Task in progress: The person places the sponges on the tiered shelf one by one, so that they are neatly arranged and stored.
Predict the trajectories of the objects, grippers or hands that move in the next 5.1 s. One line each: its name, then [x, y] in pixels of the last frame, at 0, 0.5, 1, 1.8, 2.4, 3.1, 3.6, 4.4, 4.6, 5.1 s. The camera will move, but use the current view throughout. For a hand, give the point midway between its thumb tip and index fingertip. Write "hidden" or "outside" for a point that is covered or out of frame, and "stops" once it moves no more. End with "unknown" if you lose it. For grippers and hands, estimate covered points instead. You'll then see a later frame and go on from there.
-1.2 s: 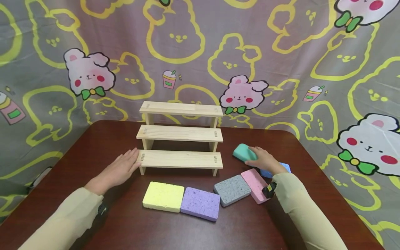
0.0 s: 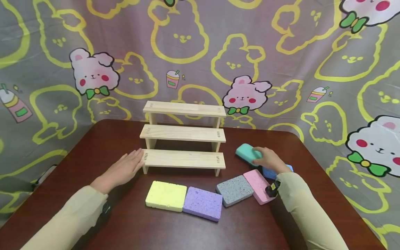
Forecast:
teal sponge: [249, 154] [251, 145] [254, 128] [238, 105] [216, 96] [190, 93] [178, 98] [173, 105] [173, 104] [170, 103]
right hand: [252, 155] [255, 147] [259, 129] [242, 106] [221, 97] [194, 95] [182, 100] [178, 105] stops

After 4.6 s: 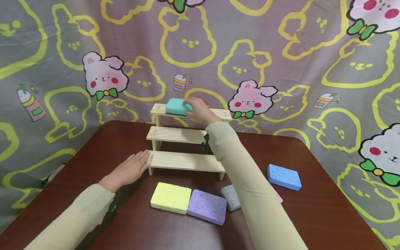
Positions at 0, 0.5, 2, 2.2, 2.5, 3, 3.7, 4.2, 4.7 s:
right hand: [184, 108] [182, 107] [189, 106] [195, 107] [205, 108] [222, 113] [239, 119] [253, 126] [268, 140]

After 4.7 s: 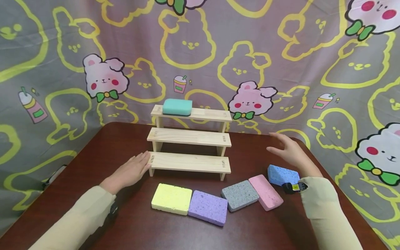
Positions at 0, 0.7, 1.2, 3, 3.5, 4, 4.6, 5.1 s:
blue sponge: [284, 176] [284, 176] [284, 177] [281, 170] [277, 160] [268, 148] [254, 132] [243, 121]
right hand: [268, 141] [282, 159] [283, 172] [283, 171] [280, 160] [270, 149] [256, 133] [247, 122]

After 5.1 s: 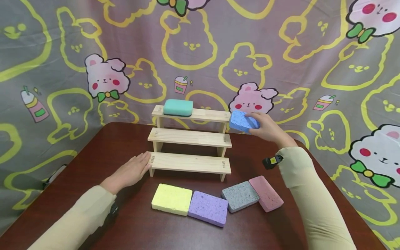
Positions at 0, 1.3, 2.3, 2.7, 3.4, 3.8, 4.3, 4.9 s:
blue sponge: [244, 122] [214, 112] [208, 111] stops
right hand: [247, 123] [217, 113] [209, 112] [209, 112] [212, 110] [219, 107] [230, 112] [239, 129]

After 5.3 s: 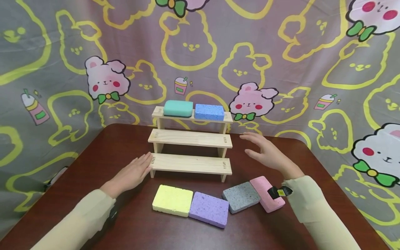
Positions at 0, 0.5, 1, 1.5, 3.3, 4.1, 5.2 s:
pink sponge: [267, 194] [267, 194] [267, 194] [266, 193] [267, 171] [249, 157] [215, 152]
right hand: [243, 145] [255, 167] [259, 185] [262, 194] [271, 175] [254, 162] [219, 158]

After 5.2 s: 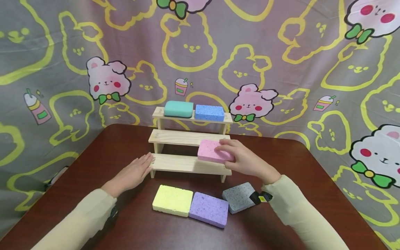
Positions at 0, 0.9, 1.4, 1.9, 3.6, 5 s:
pink sponge: [215, 152] [190, 142] [180, 135] [176, 134] stops
right hand: [220, 158] [195, 146] [184, 139] [180, 138] [178, 138] [197, 139]

